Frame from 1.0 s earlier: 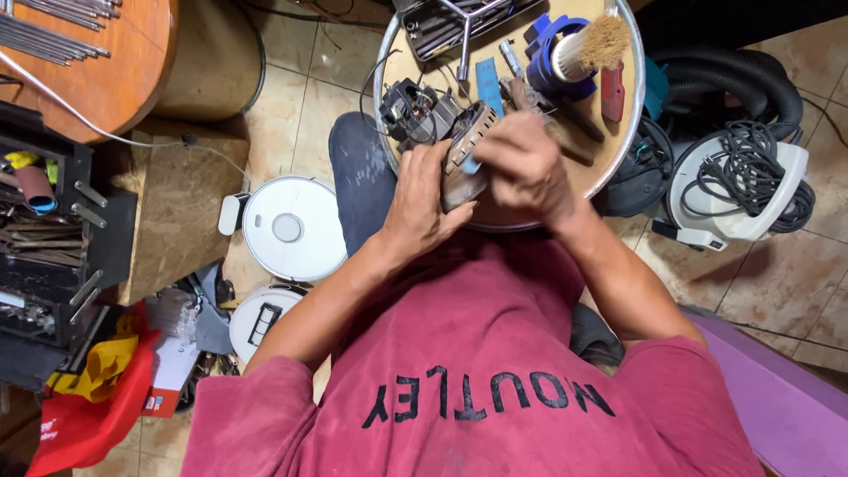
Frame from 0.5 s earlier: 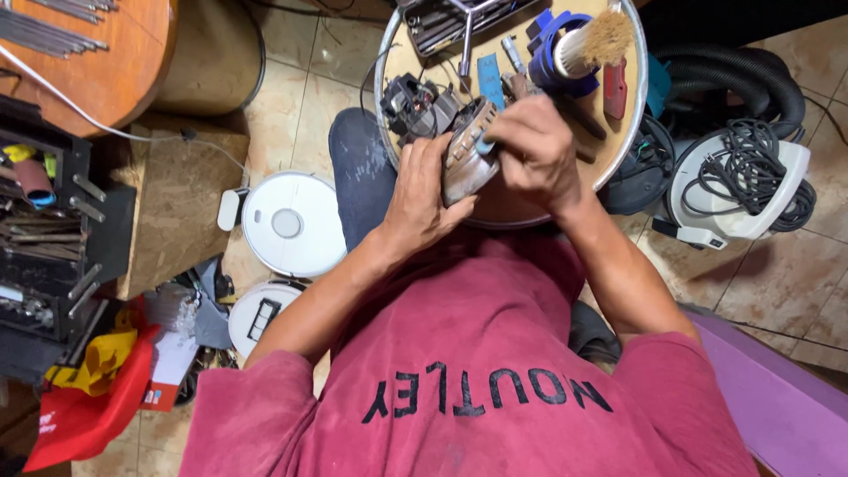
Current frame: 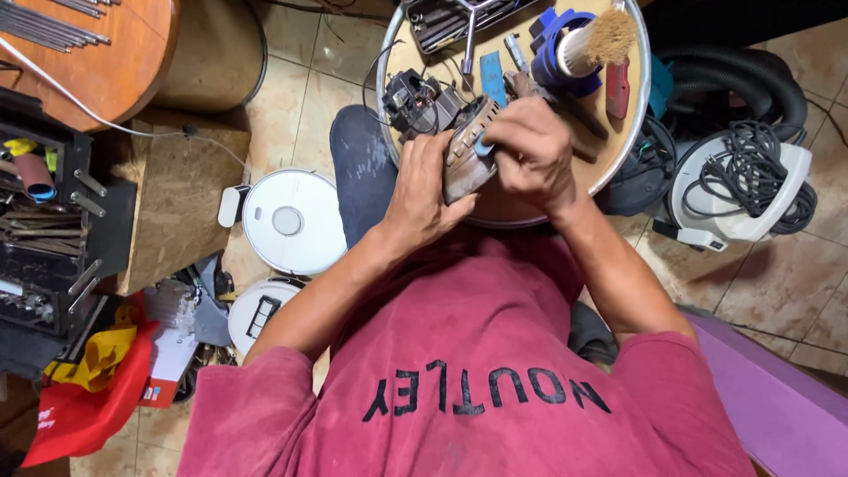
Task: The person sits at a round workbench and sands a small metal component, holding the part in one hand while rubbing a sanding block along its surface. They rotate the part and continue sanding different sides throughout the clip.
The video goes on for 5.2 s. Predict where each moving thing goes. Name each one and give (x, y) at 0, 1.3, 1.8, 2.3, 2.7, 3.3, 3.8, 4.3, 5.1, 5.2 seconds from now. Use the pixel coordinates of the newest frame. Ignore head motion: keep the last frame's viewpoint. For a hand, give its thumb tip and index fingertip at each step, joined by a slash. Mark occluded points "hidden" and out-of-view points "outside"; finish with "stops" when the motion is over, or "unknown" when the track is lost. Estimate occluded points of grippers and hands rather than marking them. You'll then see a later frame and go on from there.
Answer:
small blue sandpaper piece: (482, 148) (477, 149) (490, 136) (495, 129) (470, 159) (486, 138) (484, 140) (486, 135) (469, 157) (463, 167)
right hand: (501, 143)/(484, 141) (494, 150)/(478, 141) (505, 135)/(487, 135) (516, 124)/(496, 125) (486, 156)/(465, 151) (498, 136)/(485, 134) (498, 133)/(484, 135) (501, 132)/(484, 130) (481, 154)/(466, 146) (474, 166)/(465, 157)

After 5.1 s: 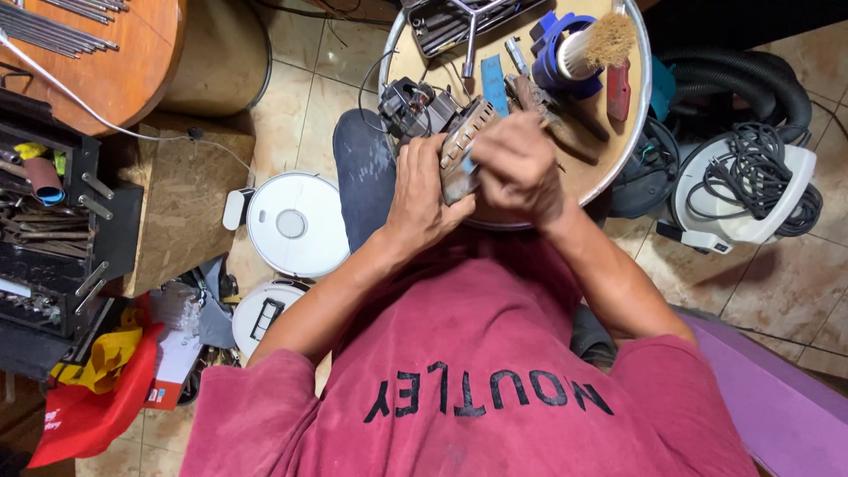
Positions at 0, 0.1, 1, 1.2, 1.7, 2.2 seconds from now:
small blue sandpaper piece: (469, 163) (463, 173) (472, 157) (486, 145) (478, 150) (490, 138)
right hand: (481, 160)/(466, 152) (474, 172)/(465, 163) (491, 153)/(476, 144) (500, 143)/(484, 141) (494, 146)/(474, 147) (503, 136)/(488, 136)

